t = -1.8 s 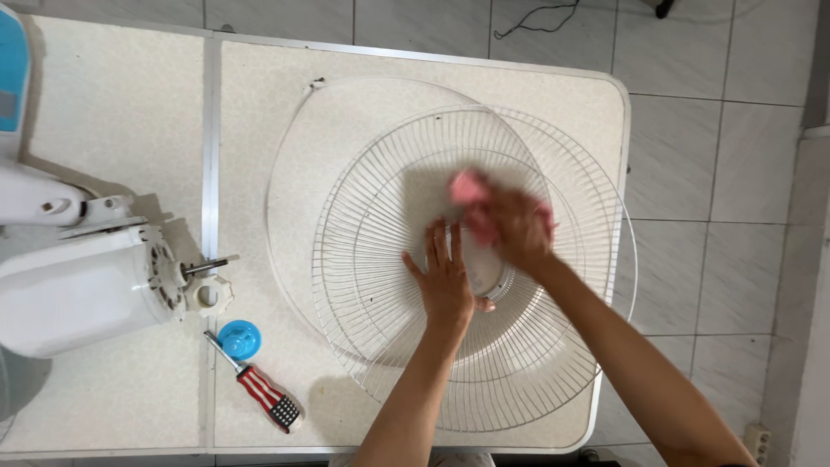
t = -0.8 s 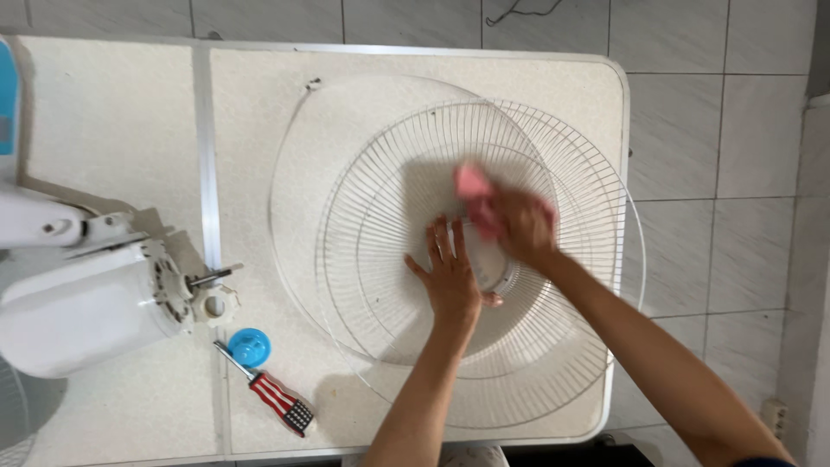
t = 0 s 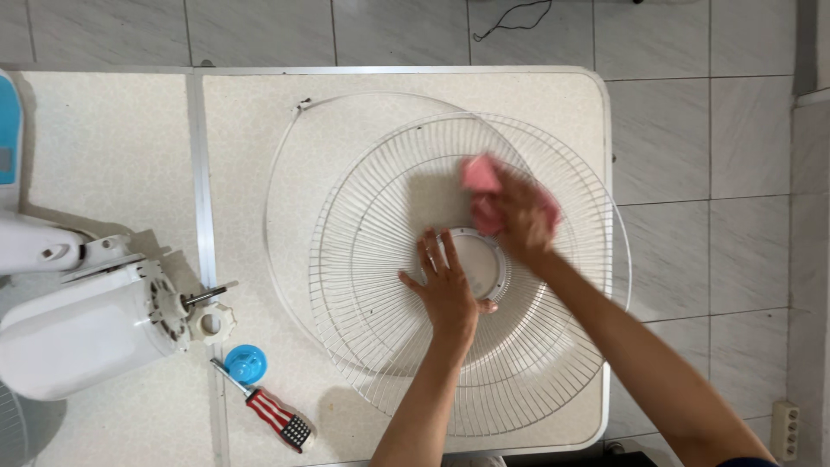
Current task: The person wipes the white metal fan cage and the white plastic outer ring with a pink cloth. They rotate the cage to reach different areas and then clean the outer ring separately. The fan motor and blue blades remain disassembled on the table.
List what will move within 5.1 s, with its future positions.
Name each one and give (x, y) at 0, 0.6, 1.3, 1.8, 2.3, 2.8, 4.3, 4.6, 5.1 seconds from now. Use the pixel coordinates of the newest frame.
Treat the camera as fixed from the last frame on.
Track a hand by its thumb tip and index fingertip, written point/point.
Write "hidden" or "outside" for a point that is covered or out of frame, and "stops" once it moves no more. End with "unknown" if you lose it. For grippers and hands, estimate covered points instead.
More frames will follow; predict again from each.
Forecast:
pink cloth: (501, 197) (515, 169) (518, 162) (483, 227) (505, 190) (509, 158) (523, 183) (529, 165) (512, 200)
left hand: (498, 310)/(441, 233) (509, 302)/(432, 239) (502, 310)/(452, 230) (502, 304)/(447, 235) (503, 306)/(444, 230) (507, 302)/(438, 231) (513, 294)/(434, 233) stops
right hand: (489, 207)/(480, 197) (501, 185)/(494, 177) (518, 185)/(496, 170) (484, 244)/(471, 230) (494, 202)/(478, 193) (503, 181)/(491, 171) (520, 198)/(510, 178) (518, 181)/(505, 168) (505, 207)/(492, 198)

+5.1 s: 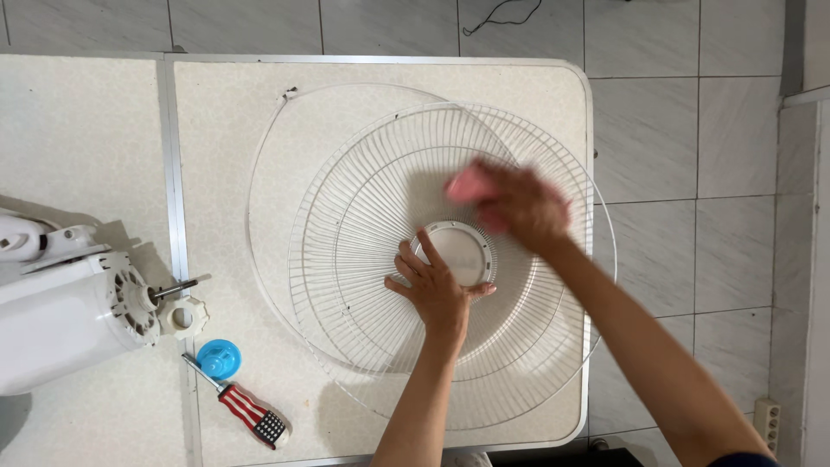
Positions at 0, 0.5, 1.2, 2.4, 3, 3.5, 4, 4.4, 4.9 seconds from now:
pink cloth: (498, 197) (489, 191) (508, 164) (529, 188) (535, 202) (426, 202) (376, 187) (572, 188) (337, 137)
left hand: (496, 290)/(417, 235) (489, 301)/(436, 222) (498, 296)/(427, 232) (501, 292)/(426, 230) (430, 275)/(397, 232) (329, 262)/(304, 239) (313, 247)/(317, 236) (294, 236)/(306, 229) (299, 243)/(301, 235)
right hand: (491, 204)/(478, 195) (485, 202)/(469, 196) (507, 180)/(486, 170) (525, 204)/(509, 196) (535, 227)/(526, 205) (431, 225)/(425, 203) (380, 227)/(346, 210) (559, 201)/(546, 176) (322, 154)/(330, 155)

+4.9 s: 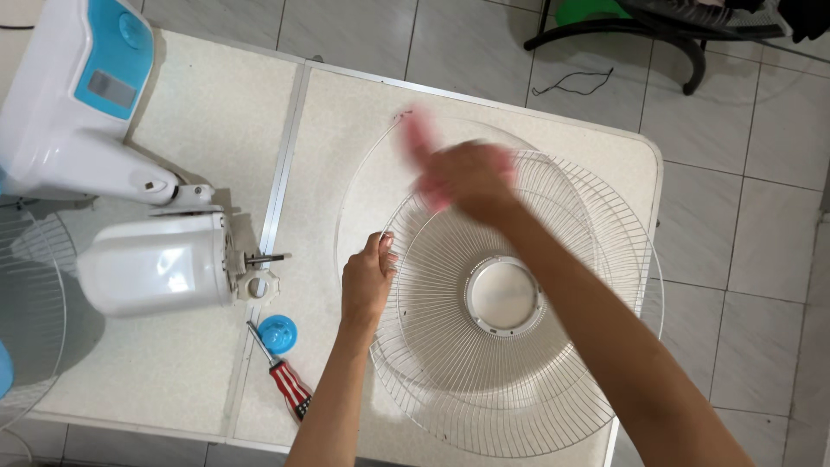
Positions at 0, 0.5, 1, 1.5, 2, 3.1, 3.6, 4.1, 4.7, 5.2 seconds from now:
pink cloth: (447, 162) (520, 151) (542, 158) (524, 159) (588, 192) (473, 139) (524, 126) (594, 155) (582, 161) (532, 124)
white wire fan cage: (511, 298) (509, 304) (505, 306) (509, 308) (491, 311) (521, 303) (504, 290) (482, 278) (495, 297) (517, 285)
left hand: (389, 246)/(388, 240) (383, 251)/(385, 249) (379, 249)/(385, 253) (453, 188)/(436, 183) (432, 188)/(419, 213) (404, 189)/(408, 215) (394, 197)/(397, 223) (368, 203)/(374, 226) (385, 235)/(388, 243) (433, 187)/(419, 214)
right hand: (433, 173)/(436, 176) (516, 179)/(495, 156) (533, 179)/(524, 157) (520, 185)/(507, 159) (584, 216)/(569, 179) (478, 152)/(454, 135) (509, 161)/(509, 140) (585, 184)/(588, 145) (580, 183)/(576, 159) (529, 152)/(513, 133)

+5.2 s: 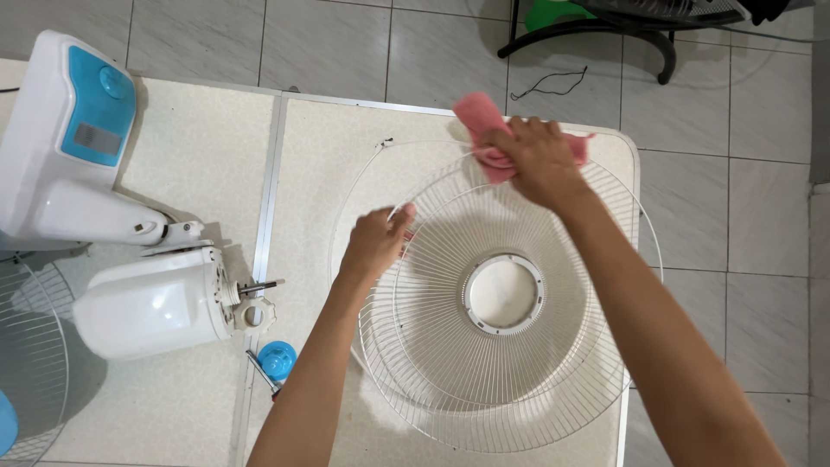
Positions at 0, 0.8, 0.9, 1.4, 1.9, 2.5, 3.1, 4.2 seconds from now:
pink cloth: (503, 137) (484, 164) (438, 183) (505, 162) (554, 175) (426, 201) (457, 176) (557, 154)
white wire fan cage: (507, 297) (508, 310) (508, 309) (513, 314) (507, 322) (506, 317) (519, 310) (487, 295)
left hand: (413, 209)/(403, 236) (411, 224)/(405, 244) (413, 225)/(407, 245) (412, 233)/(410, 252) (395, 260)/(393, 269) (417, 225)/(411, 244) (418, 227)/(418, 248) (354, 283)/(370, 293)
right hand: (504, 165)/(485, 148) (493, 192)/(467, 172) (457, 204)/(428, 189) (508, 187)/(488, 168) (554, 193)/(534, 175) (440, 214)/(418, 202) (467, 197)/(451, 185) (558, 175)/(549, 152)

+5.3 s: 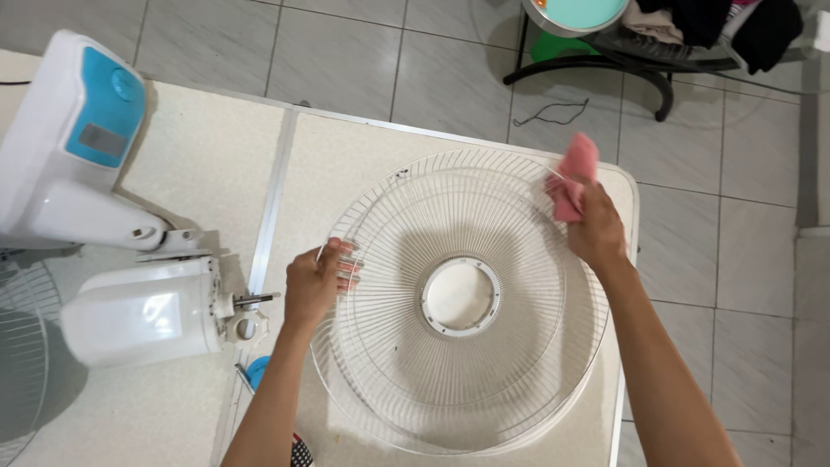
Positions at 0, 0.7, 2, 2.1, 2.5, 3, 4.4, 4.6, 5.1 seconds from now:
pink cloth: (573, 179) (581, 205) (510, 325) (568, 309) (671, 340) (617, 387) (753, 365) (803, 365) (651, 379)
white wire fan cage: (460, 298) (448, 291) (442, 286) (446, 283) (445, 309) (429, 355) (481, 398) (483, 384) (521, 330)
white plastic outer ring: (463, 305) (463, 305) (463, 305) (463, 305) (463, 305) (463, 305) (822, 191) outside (601, 222)
left hand: (340, 238)/(355, 252) (309, 268)/(329, 276) (317, 263)/(337, 267) (314, 264)/(337, 269) (302, 283)/(329, 287) (292, 311)/(317, 314) (298, 353)/(325, 356) (313, 342)/(341, 347) (361, 306)/(385, 313)
right hand: (573, 207)/(566, 176) (568, 232)/(573, 193) (487, 317)/(465, 323) (574, 305)/(551, 301) (674, 338)/(675, 334) (626, 365)/(626, 369) (769, 349)/(789, 343) (820, 355)/outside (663, 361)/(665, 350)

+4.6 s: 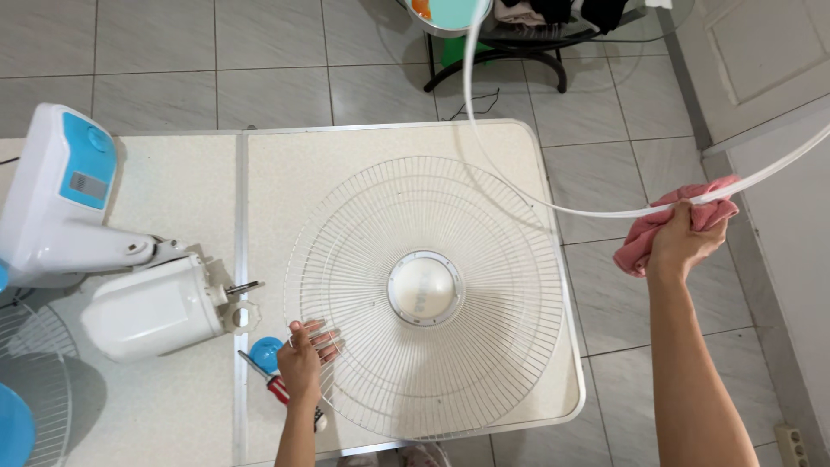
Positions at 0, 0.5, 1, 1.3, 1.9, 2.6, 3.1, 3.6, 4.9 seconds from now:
pink cloth: (676, 223) (580, 276) (553, 312) (552, 316) (588, 308) (466, 321) (481, 303) (485, 308) (451, 325)
white wire fan cage: (425, 293) (449, 250) (457, 237) stops
white plastic outer ring: (655, 62) (496, 157) (452, 205) (444, 214) (429, 207) (423, 199) (412, 205) (477, 212) (481, 221)
left hand: (294, 319)/(323, 325) (330, 282)/(354, 288) (341, 272)/(360, 277) (325, 297)/(332, 287) (397, 320)/(409, 330) (395, 301)/(410, 305) (382, 307)/(392, 310) (390, 303)/(402, 305) (410, 299)/(419, 304)
right hand: (684, 212)/(695, 199) (583, 258)/(583, 250) (554, 292)/(549, 284) (550, 295)/(542, 286) (585, 294)/(581, 300) (448, 322)/(445, 304) (475, 300)/(479, 301) (494, 334)/(490, 292) (452, 343)/(453, 328)

